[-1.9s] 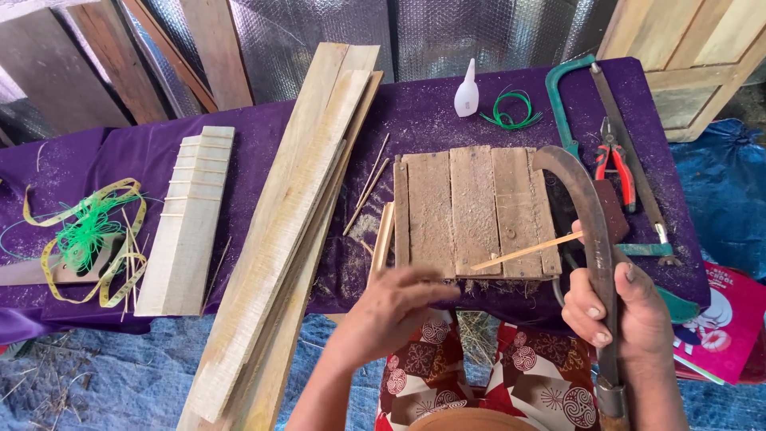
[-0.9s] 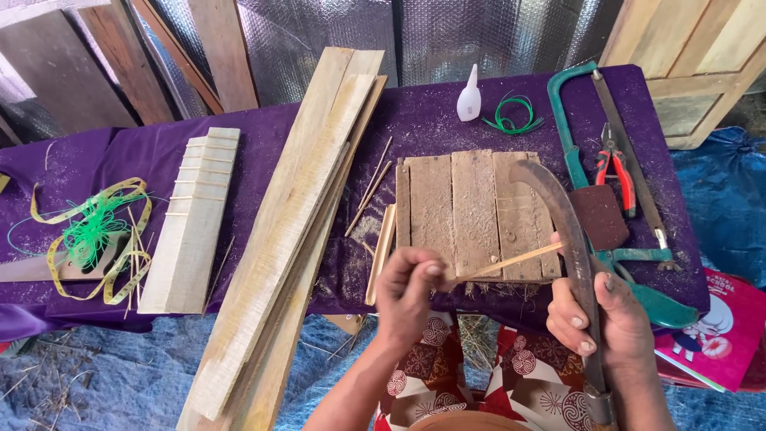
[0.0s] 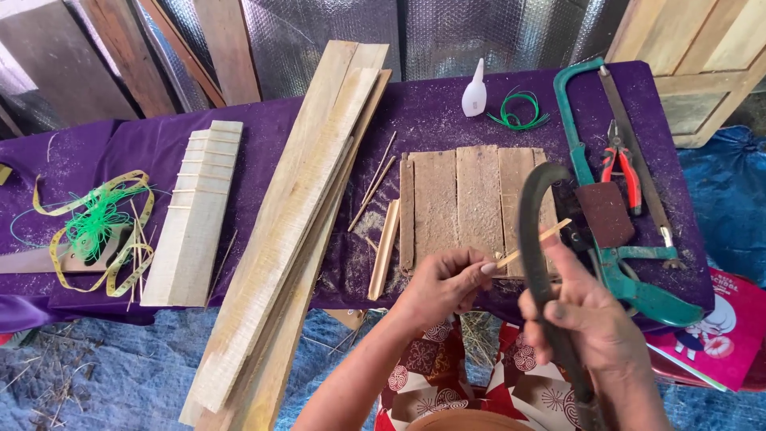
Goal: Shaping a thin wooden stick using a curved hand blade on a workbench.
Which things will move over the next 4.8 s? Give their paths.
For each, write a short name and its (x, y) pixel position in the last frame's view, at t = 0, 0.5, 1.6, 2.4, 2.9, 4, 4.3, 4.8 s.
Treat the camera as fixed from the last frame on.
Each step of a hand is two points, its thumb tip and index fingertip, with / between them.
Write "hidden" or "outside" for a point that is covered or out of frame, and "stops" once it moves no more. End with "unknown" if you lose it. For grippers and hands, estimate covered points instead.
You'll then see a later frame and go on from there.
curved sickle blade: (541, 293) (508, 304) (488, 310) (538, 289) (542, 287) (508, 296) (552, 286) (490, 295)
thin wooden stick: (512, 256) (523, 261) (519, 259) (493, 263) (482, 237) (532, 247) (503, 253) (518, 238)
left hand: (489, 269)/(494, 275) (479, 274)/(486, 285) (474, 274)/(481, 289) (449, 281)/(465, 277) (456, 247)/(470, 244) (482, 262)/(495, 268) (469, 264)/(484, 265) (477, 253)/(478, 269)
right hand: (546, 306)/(529, 219) (518, 324)/(515, 248) (499, 333)/(499, 250) (546, 296)/(550, 222) (558, 288)/(550, 225) (521, 302)/(513, 244) (565, 284)/(571, 216) (503, 302)/(506, 235)

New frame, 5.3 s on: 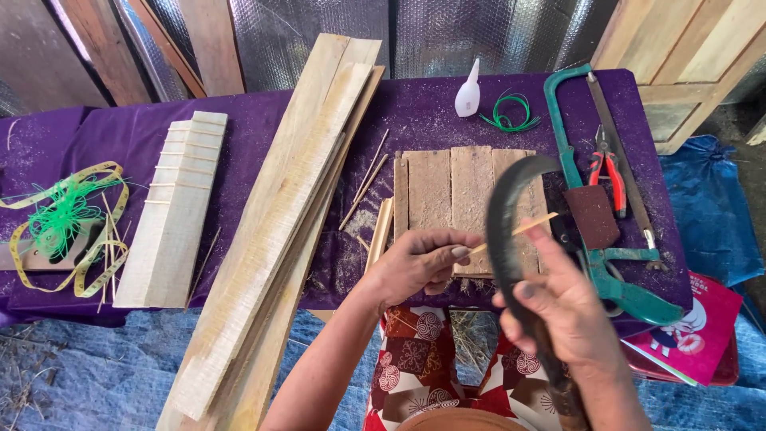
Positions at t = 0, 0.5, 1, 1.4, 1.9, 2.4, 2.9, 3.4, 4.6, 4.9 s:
curved sickle blade: (512, 287) (541, 275) (537, 276) (506, 283) (558, 282) (536, 283) (526, 286) (540, 287) (480, 292) (496, 290)
thin wooden stick: (493, 242) (498, 245) (496, 251) (496, 247) (476, 243) (494, 264) (467, 258) (446, 233) (507, 238) (503, 242)
left hand: (461, 251)/(479, 245) (459, 251)/(478, 245) (456, 256)/(476, 249) (455, 253)/(474, 248) (450, 256)/(468, 244) (486, 278)/(494, 270) (448, 271)/(457, 268) (449, 238)/(448, 229) (449, 271)/(458, 261) (442, 273)/(452, 263)
right hand: (525, 288)/(526, 216) (553, 274)/(550, 225) (550, 277)/(549, 230) (518, 284)/(513, 223) (570, 274)/(555, 214) (549, 277)/(545, 221) (540, 280)/(518, 233) (550, 284)/(517, 246) (485, 298)/(479, 238) (500, 294)/(496, 238)

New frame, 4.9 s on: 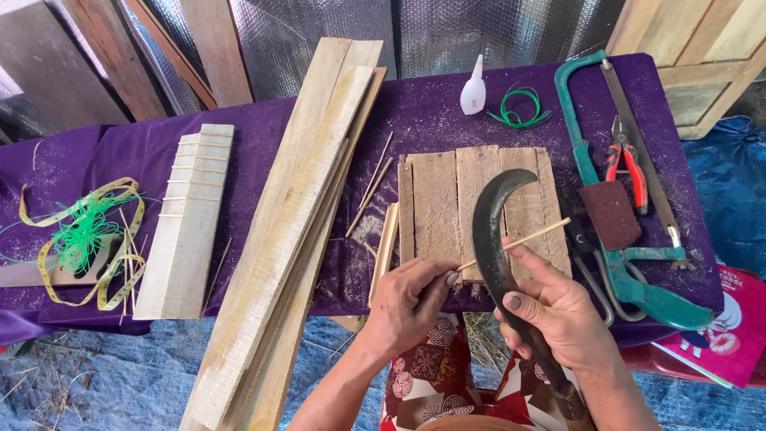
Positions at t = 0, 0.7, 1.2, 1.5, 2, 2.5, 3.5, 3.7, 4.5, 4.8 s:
curved sickle blade: (505, 295) (497, 296) (508, 291) (507, 292) (512, 291) (516, 291) (480, 297) (536, 285) (594, 278) (505, 295)
thin wooden stick: (511, 245) (508, 246) (495, 243) (496, 242) (512, 245) (504, 252) (506, 248) (492, 260) (488, 259) (509, 259)
left hand: (448, 279)/(457, 268) (448, 281)/(457, 271) (443, 271)/(454, 268) (445, 271)/(452, 276) (454, 277)/(463, 277) (449, 280)/(456, 282) (446, 276)/(458, 280) (435, 282)/(448, 287) (432, 280)/(442, 288) (446, 281)/(460, 292)
right hand: (509, 300)/(504, 240) (504, 301)/(500, 240) (514, 293)/(544, 216) (514, 291)/(542, 221) (518, 294)/(521, 226) (524, 289)/(528, 229) (486, 309)/(487, 239) (538, 285)/(535, 232) (603, 278)/(601, 221) (517, 307)/(537, 221)

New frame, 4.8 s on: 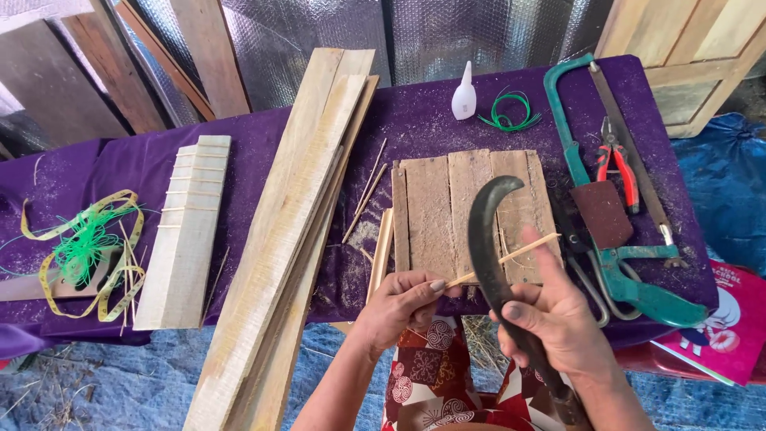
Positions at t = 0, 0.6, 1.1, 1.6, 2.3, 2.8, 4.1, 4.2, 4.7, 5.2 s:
curved sickle blade: (498, 296) (517, 290) (497, 295) (516, 292) (568, 281) (535, 284) (525, 296) (524, 297) (487, 322) (513, 328)
thin wooden stick: (502, 260) (499, 258) (510, 250) (500, 263) (461, 260) (465, 268) (479, 261) (482, 264) (504, 280) (508, 291)
left hand: (441, 283)/(454, 293) (439, 283)/(455, 291) (445, 279)/(462, 278) (437, 286)/(453, 292) (402, 284)/(417, 291) (406, 296)/(421, 292) (425, 301)/(434, 282) (429, 305)/(439, 281) (459, 308)/(473, 298) (454, 312)/(473, 304)
right hand: (509, 308)/(528, 222) (522, 292)/(540, 210) (507, 308)/(501, 253) (527, 301)/(522, 245) (576, 285)/(579, 224) (544, 291)/(545, 237) (539, 308)/(530, 235) (536, 305)/(521, 246) (502, 338)/(486, 278) (525, 344)/(514, 282)

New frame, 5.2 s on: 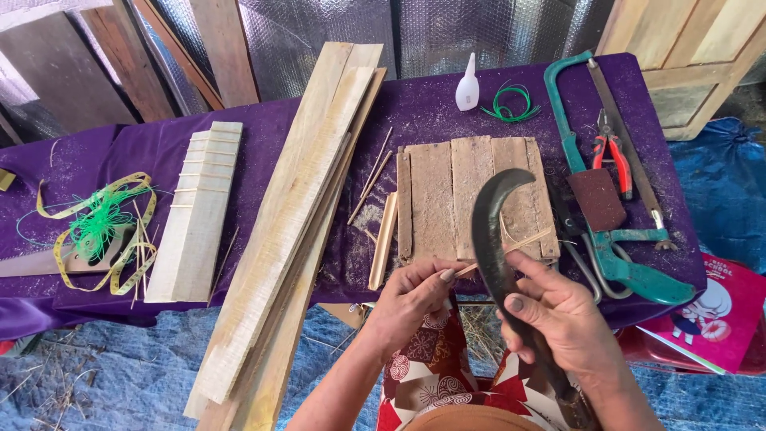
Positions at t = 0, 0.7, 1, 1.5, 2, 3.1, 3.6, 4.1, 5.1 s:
curved sickle blade: (503, 290) (493, 299) (481, 303) (580, 273) (470, 303) (467, 298) (584, 270) (467, 300) (575, 268)
thin wooden stick: (498, 255) (503, 261) (501, 259) (457, 256) (508, 252) (499, 246) (469, 255) (498, 248) (464, 260)
left hand: (448, 275)/(467, 269) (451, 279)/(470, 278) (447, 274)/(457, 282) (416, 275)/(432, 271) (459, 275)/(467, 278) (449, 265)/(454, 281) (425, 275)/(434, 274) (454, 276)/(458, 280) (415, 286)/(428, 270)
right hand: (513, 302)/(505, 249) (503, 316)/(497, 255) (492, 322)/(487, 259) (587, 277)/(586, 220) (481, 321)/(477, 253) (482, 313)/(474, 253) (592, 268)/(588, 213) (480, 319)/(477, 249) (583, 269)/(587, 211)

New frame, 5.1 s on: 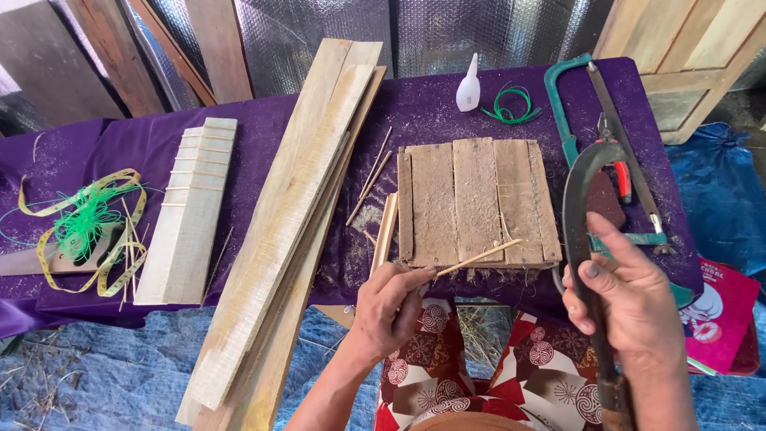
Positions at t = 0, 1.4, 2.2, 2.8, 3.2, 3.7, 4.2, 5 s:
curved sickle blade: (579, 271) (524, 288) (497, 291) (504, 287) (530, 284) (512, 288) (507, 288) (525, 285)
left hand: (417, 288)/(431, 272) (417, 282)/(429, 270) (415, 283)/(426, 268) (421, 282)/(427, 267) (426, 277)/(433, 263) (454, 285)/(457, 277) (446, 279)/(454, 268) (445, 275)/(449, 268)
right hand: (587, 272)/(591, 214) (534, 296)/(531, 223) (504, 303)/(513, 228) (513, 300)/(518, 232) (544, 293)/(526, 227) (522, 295)/(512, 238) (516, 296)/(513, 236) (537, 290)/(528, 232)

